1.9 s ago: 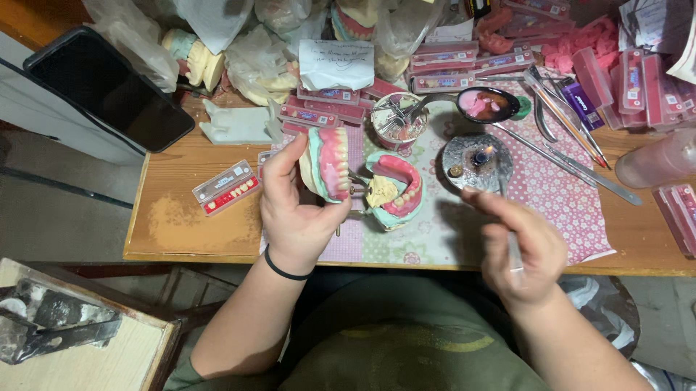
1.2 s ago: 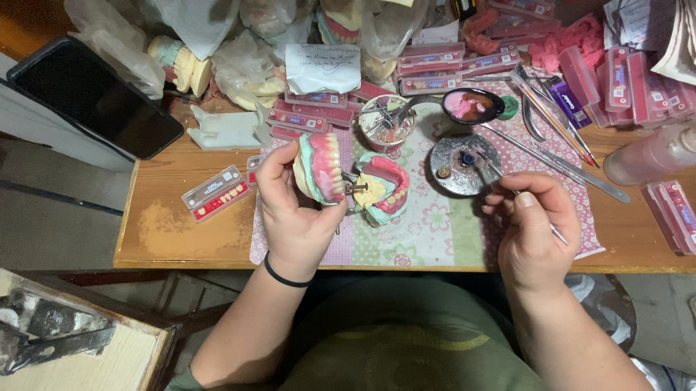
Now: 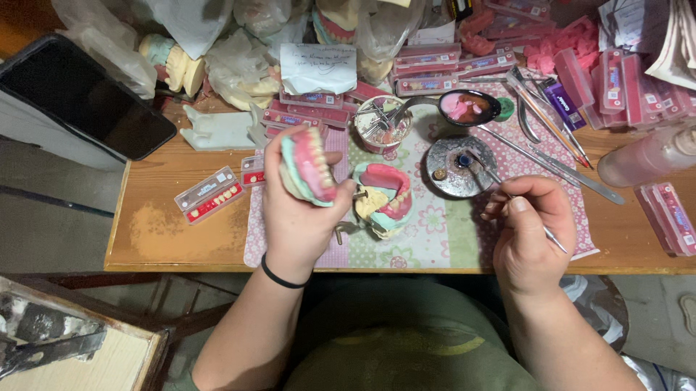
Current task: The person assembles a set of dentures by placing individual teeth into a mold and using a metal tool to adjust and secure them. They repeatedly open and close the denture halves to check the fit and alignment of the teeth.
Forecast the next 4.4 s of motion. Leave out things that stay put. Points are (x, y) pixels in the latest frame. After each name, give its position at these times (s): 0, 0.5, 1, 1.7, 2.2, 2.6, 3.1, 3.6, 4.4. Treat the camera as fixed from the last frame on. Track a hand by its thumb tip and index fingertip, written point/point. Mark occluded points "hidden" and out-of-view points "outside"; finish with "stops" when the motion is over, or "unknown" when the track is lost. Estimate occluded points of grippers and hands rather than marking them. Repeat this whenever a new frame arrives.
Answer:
metal wax carving tool: (515, 201) (545, 144) (528, 178) (470, 214) (490, 232) (525, 181) (531, 180) (532, 182) (468, 239)
left hand: (352, 184)/(305, 133) (355, 178)/(312, 142) (348, 180)/(315, 149) (346, 184)/(306, 143) (349, 181)/(311, 144) (348, 182)/(329, 177) (349, 183)/(317, 161) (350, 184)/(310, 144) (351, 186)/(311, 146)
right hand: (513, 201)/(511, 189) (559, 135)/(543, 136) (547, 171)/(527, 175) (492, 221)/(473, 211) (497, 242)/(483, 228) (537, 172)/(525, 176) (547, 169)/(533, 175) (549, 171)/(533, 175) (479, 261)/(457, 238)

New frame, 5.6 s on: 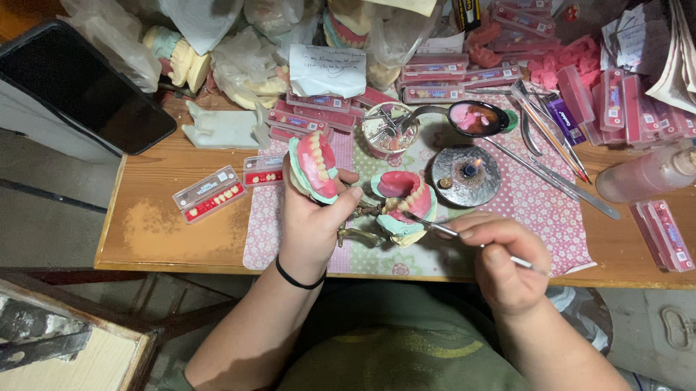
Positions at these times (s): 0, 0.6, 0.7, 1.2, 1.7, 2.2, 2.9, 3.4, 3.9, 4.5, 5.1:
metal wax carving tool: (476, 242) (483, 215) (478, 219) (477, 217) (493, 210) (535, 190) (534, 193) (538, 196) (539, 197) (482, 257) (438, 268)
left hand: (358, 192)/(318, 147) (357, 192)/(322, 153) (358, 192)/(322, 155) (357, 193)/(322, 157) (358, 192)/(322, 157) (361, 193)/(314, 139) (369, 195)/(327, 129) (366, 195)/(326, 130) (368, 194)/(335, 136) (360, 185)/(340, 147) (357, 184)/(339, 147)
right hand: (496, 251)/(467, 239) (505, 214)/(481, 210) (501, 215)/(475, 215) (499, 213)/(474, 211) (517, 207)/(493, 204) (555, 181)/(526, 178) (541, 191)/(527, 184) (544, 193)/(531, 187) (546, 193)/(534, 187) (480, 262)/(462, 245) (435, 279)/(422, 258)

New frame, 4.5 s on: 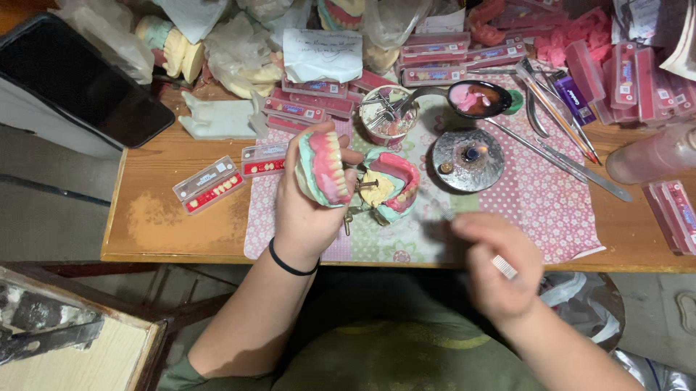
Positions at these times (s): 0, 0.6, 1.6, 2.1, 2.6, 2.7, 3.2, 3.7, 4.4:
metal wax carving tool: (481, 243) (434, 255) (436, 246) (440, 247) (443, 252) (443, 252) (561, 126) (553, 125) (452, 238)
left hand: (353, 171)/(331, 133) (350, 171)/(330, 134) (341, 177)/(325, 128) (338, 182)/(324, 128) (340, 182)/(325, 127) (340, 182)/(326, 127) (347, 171)/(331, 133) (347, 169)/(333, 132) (341, 187)/(330, 131)
right hand: (478, 248)/(460, 232) (431, 266)/(418, 245) (436, 256)/(416, 235) (443, 256)/(422, 241) (441, 260)/(420, 243) (441, 261)/(419, 244) (589, 115)/(562, 116) (581, 115)/(561, 118) (466, 251)/(454, 238)

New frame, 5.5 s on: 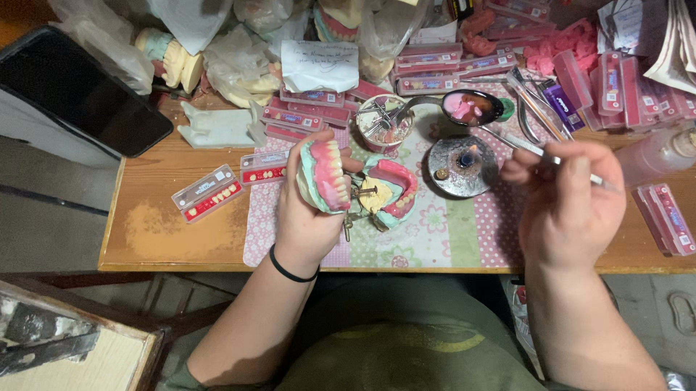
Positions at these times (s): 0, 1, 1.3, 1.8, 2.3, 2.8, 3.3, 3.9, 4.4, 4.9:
metal wax carving tool: (547, 157) (529, 196) (568, 149) (579, 160) (539, 190) (538, 193) (531, 191) stops
left hand: (343, 177)/(330, 140) (344, 178)/(325, 136) (351, 175)/(330, 130) (352, 166)/(329, 115) (361, 173)/(323, 105) (343, 209)/(297, 132) (187, 198)/(186, 233) (183, 212)/(191, 204) (192, 221)/(187, 223) (194, 220)/(182, 230)
right hand: (577, 157)/(554, 153) (535, 191)/(527, 187) (586, 142)/(579, 141) (575, 199)/(577, 148) (540, 197)/(532, 189) (533, 192)/(537, 191) (493, 210)/(494, 221) (471, 228)/(468, 242) (232, 294)/(234, 240) (230, 294)/(236, 238)

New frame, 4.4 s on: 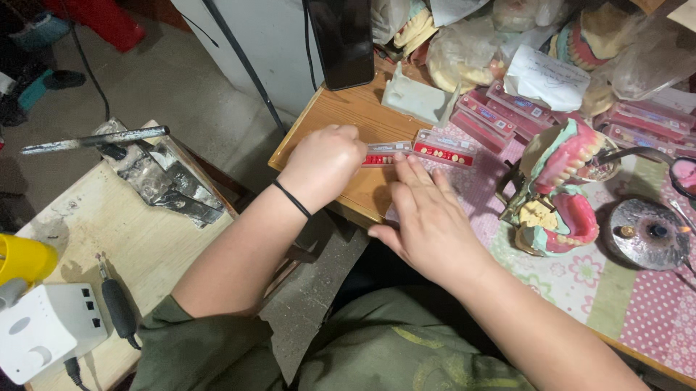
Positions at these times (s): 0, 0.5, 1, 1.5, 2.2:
left hand: (354, 160)/(349, 160) (360, 160)/(349, 163) (366, 151)/(368, 147) (502, 279)/(504, 284) (583, 229)/(556, 100)
right hand: (370, 234)/(395, 191) (364, 234)/(391, 191) (373, 224)/(395, 177) (531, 300)/(521, 274) (616, 266)/(629, 262)

